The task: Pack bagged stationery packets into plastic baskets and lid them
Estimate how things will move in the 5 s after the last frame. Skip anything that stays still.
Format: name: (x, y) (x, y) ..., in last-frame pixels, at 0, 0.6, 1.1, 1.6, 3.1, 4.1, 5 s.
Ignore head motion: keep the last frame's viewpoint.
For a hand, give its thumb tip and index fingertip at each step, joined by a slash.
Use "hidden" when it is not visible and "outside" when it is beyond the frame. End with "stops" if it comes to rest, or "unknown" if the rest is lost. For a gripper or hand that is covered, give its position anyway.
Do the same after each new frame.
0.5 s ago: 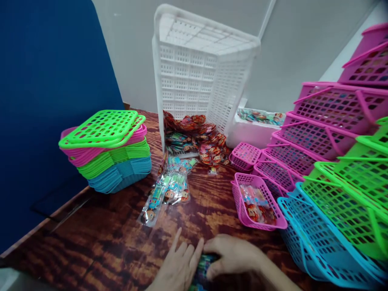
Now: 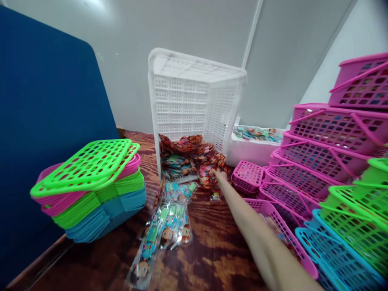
bunch of pink girl-print stationery packets: hidden (202, 264) (200, 282) (204, 286) hidden outside outside

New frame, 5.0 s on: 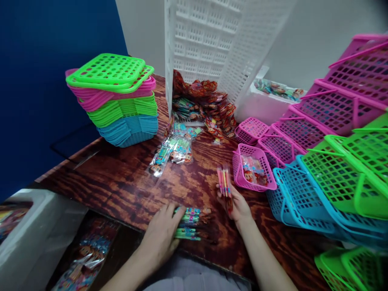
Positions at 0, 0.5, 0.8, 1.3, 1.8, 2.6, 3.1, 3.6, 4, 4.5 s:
bunch of green boy-print stationery packets: (189, 224) (190, 223) (187, 223) (192, 221) (195, 225) (226, 172) (244, 175) (242, 174) (242, 168) (246, 172)
bunch of pink girl-print stationery packets: (226, 188) (223, 190) (217, 191) (209, 179) (205, 207) (244, 185) (264, 184) (257, 169) (258, 168) (259, 177)
left hand: (171, 236)/(186, 210) (171, 236)/(186, 209) (170, 237)/(186, 209) (177, 232)/(192, 208) (184, 230)/(197, 209) (239, 187)/(234, 181) (260, 174)/(259, 175) (256, 169)/(255, 170) (261, 171)/(255, 168) (245, 173)/(248, 161)
right hand: (226, 188)/(219, 181) (222, 191)/(213, 184) (221, 191)/(218, 180) (212, 182)/(208, 178) (204, 202)/(198, 199) (265, 183)/(250, 173) (273, 177)/(263, 171) (261, 172)/(254, 169) (263, 178)/(260, 169) (262, 179)/(261, 171)

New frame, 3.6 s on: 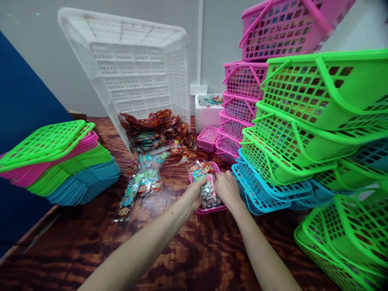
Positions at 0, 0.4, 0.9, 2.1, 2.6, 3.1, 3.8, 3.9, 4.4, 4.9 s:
bunch of green boy-print stationery packets: (204, 184) (201, 179) (207, 181) (203, 192) (207, 189) (208, 183) (201, 177) stops
bunch of pink girl-print stationery packets: (212, 175) (211, 174) (215, 182) (214, 183) (214, 182) (211, 173) stops
bunch of green boy-print stationery packets: (149, 182) (149, 182) (149, 182) (149, 182) (149, 182) (149, 182) (141, 180) (142, 179) (161, 190) (164, 200)
single green boy-print stationery packet: hidden hidden hidden hidden hidden hidden hidden hidden (131, 199) (121, 214)
left hand: (209, 176)/(210, 177) (212, 177)/(209, 175) (202, 183)/(203, 171) (208, 188)/(212, 182) (215, 188)/(207, 174) (211, 183)/(206, 171) (136, 193)/(135, 185) (136, 192)/(135, 186) (146, 190)/(145, 182) (152, 205)/(160, 186)
right hand: (216, 176)/(212, 176) (215, 182)/(214, 174) (217, 183)/(217, 175) (216, 194)/(208, 186) (220, 194)/(212, 186) (214, 185)/(210, 175) (142, 177)/(147, 172) (142, 178)/(147, 173) (162, 179)/(165, 179) (158, 187)/(159, 192)

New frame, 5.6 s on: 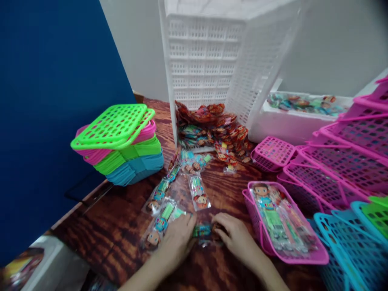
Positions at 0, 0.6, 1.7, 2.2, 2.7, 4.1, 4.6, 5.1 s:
bunch of green boy-print stationery packets: (204, 231) (197, 250) (220, 237) (215, 240) (215, 241) (214, 277) (214, 278) (213, 273)
single green boy-print stationery packet: (181, 217) (187, 222) stops
left hand: (189, 238)/(198, 220) (186, 261)/(186, 225) (202, 236)/(201, 225) (212, 238)/(209, 225) (213, 232)/(205, 241) (196, 274)/(204, 264) (199, 279)/(202, 256) (203, 280)/(203, 252)
right hand: (217, 229)/(212, 229) (216, 269)/(206, 239) (219, 236)/(215, 247) (216, 237)/(213, 234) unknown

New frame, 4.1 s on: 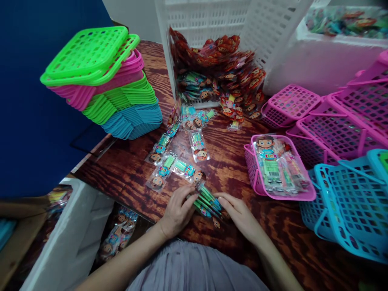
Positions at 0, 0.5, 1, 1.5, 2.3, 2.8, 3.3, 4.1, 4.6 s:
bunch of green boy-print stationery packets: (208, 205) (207, 206) (207, 203) (207, 203) (203, 186) (201, 178) (185, 207) (183, 215) (186, 228)
bunch of yellow girl-print stationery packets: hidden hidden hidden hidden hidden hidden hidden (202, 182) (195, 206)
single green boy-print stationery packet: (189, 171) (189, 171) (189, 171) (189, 171) (189, 171) (181, 165) (163, 154) stops
left hand: (192, 203)/(199, 197) (195, 206)/(198, 191) (199, 207)/(199, 188) (199, 205)/(204, 188) unknown
right hand: (218, 198)/(210, 196) (214, 208)/(210, 198) (213, 209)/(210, 199) (212, 211)/(209, 199) (221, 104)/(234, 97) (226, 118)/(228, 106) (217, 188)/(217, 169) (207, 190)/(204, 187) (218, 231)/(207, 199)

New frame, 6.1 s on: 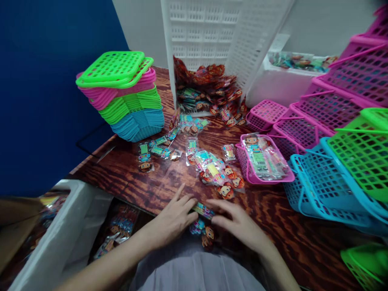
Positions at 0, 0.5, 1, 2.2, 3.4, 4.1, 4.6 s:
bunch of green boy-print stationery packets: (199, 228) (200, 225) (200, 225) (207, 198) (264, 206) (273, 168) (273, 170)
bunch of yellow girl-print stationery packets: (204, 210) (204, 206) (201, 206) (217, 193) (272, 232) (256, 166) (262, 168)
open pink plastic basket: (264, 161) (264, 161) (264, 161) (267, 164) (275, 174) stops
left hand: (192, 219)/(196, 220) (192, 218)/(196, 217) (186, 217)/(195, 214) (201, 206)/(208, 194) (273, 187)/(267, 200) (258, 161)/(257, 144) (257, 159)/(265, 150)
right hand: (216, 210)/(209, 194) (222, 191)/(217, 190) (208, 209)/(203, 203) (262, 184)/(256, 185) (281, 218)/(261, 189) (275, 166)/(283, 172) (286, 166)/(280, 157)

